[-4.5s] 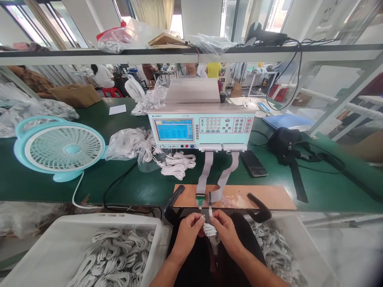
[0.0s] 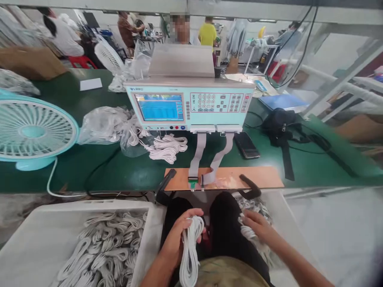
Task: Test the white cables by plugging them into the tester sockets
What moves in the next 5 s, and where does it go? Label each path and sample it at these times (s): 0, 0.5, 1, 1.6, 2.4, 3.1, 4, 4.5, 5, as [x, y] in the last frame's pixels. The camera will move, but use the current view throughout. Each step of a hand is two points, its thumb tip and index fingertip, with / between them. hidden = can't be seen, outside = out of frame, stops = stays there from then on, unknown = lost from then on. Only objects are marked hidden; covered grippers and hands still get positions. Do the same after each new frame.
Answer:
coiled white cable: [194, 243] [220, 235] [222, 236] [223, 242] [203, 209] [204, 210] [204, 212] [201, 212] [200, 209]
coiled white cable: [187, 259] [207, 245] [198, 253] [179, 235] [194, 231] [185, 233] [189, 227] [192, 225] [198, 228]
left hand: [193, 220]/[202, 214] [207, 217]/[206, 213] [211, 223]/[209, 216] [209, 236]/[217, 232] [196, 199]/[196, 198] [199, 202]/[200, 209] [193, 195]/[195, 205] stops
right hand: [240, 218]/[246, 226] [217, 232]/[211, 226] [222, 233]/[213, 225] [214, 231]/[211, 233] [203, 195]/[204, 201] [202, 195]/[204, 201] [203, 191]/[202, 198] [202, 192]/[198, 195] [202, 196]/[200, 199]

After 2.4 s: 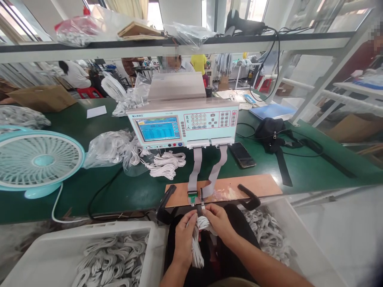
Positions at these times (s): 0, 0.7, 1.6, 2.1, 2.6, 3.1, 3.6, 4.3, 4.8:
coiled white cable: [196, 250] [187, 251] [191, 245] [193, 242] [200, 245] [206, 248] [213, 251] [219, 229] [207, 248]
left hand: [197, 214]/[197, 213] [199, 216]/[201, 224] [193, 210]/[196, 220] [193, 209]/[197, 217] [193, 208]/[195, 218] [195, 206]/[198, 214] [207, 213]/[211, 219] [215, 248]/[216, 247] [205, 233]/[205, 237]
right hand: [203, 209]/[204, 215] [202, 209]/[204, 215] [202, 205]/[201, 213] [201, 206]/[198, 210] [200, 210]/[199, 214] [199, 211]/[202, 215] [241, 235]/[241, 236] [220, 226]/[221, 225] [215, 242]/[208, 235]

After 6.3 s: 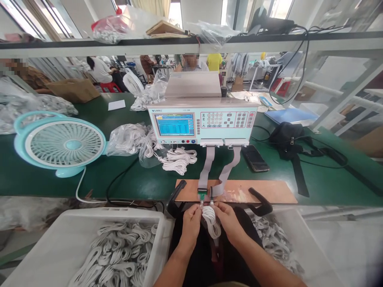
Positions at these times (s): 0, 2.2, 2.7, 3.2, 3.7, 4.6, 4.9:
coiled white cable: hidden outside outside [167, 279] [217, 246] [214, 232] [214, 226]
coiled white cable: hidden outside outside outside [221, 274] [207, 253] [210, 252]
left hand: [203, 206]/[206, 213] outside unknown

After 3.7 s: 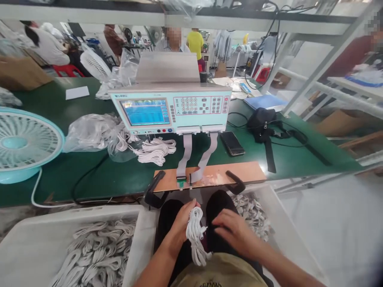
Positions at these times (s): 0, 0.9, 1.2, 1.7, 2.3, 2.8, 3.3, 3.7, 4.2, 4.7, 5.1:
coiled white cable: [195, 226] [191, 214] [192, 209] [190, 205] [187, 205] [186, 204] [191, 207] [249, 215] hidden hidden hidden
coiled white cable: [199, 249] [185, 233] [188, 232] [178, 226] [183, 221] [181, 219] [186, 221] [192, 234] [209, 226] [191, 212] [191, 209]
left hand: [197, 199]/[199, 208] [191, 200]/[191, 201] [188, 199]/[189, 198] [183, 195]/[184, 202] [183, 192]/[186, 197] [183, 190]/[183, 199] [185, 192]/[188, 200] [179, 200]/[183, 206] [208, 217]/[202, 208] [193, 210]/[189, 211] [188, 198]/[190, 198]
right hand: [222, 225]/[218, 223] [194, 199]/[194, 206] [193, 193]/[192, 199] [189, 191]/[191, 197] [187, 191]/[188, 196] [188, 191]/[188, 196] [188, 194]/[192, 199] [240, 219]/[244, 223] [212, 211]/[212, 207] [196, 206]/[193, 210] [191, 195]/[192, 200]

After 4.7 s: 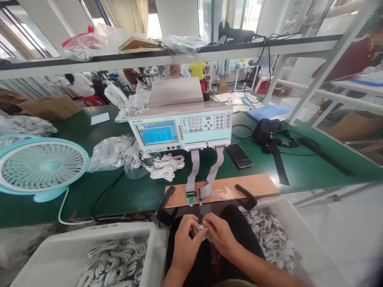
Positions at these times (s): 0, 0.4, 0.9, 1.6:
coiled white cable: [202, 230] [202, 226] [201, 222] [198, 222]
left hand: [204, 228]/[200, 229] [198, 214]/[200, 215] [195, 212]/[198, 218] [192, 209]/[194, 217]
right hand: [207, 223]/[204, 228] [201, 211]/[202, 217] [199, 207]/[200, 212] [198, 206]/[200, 212]

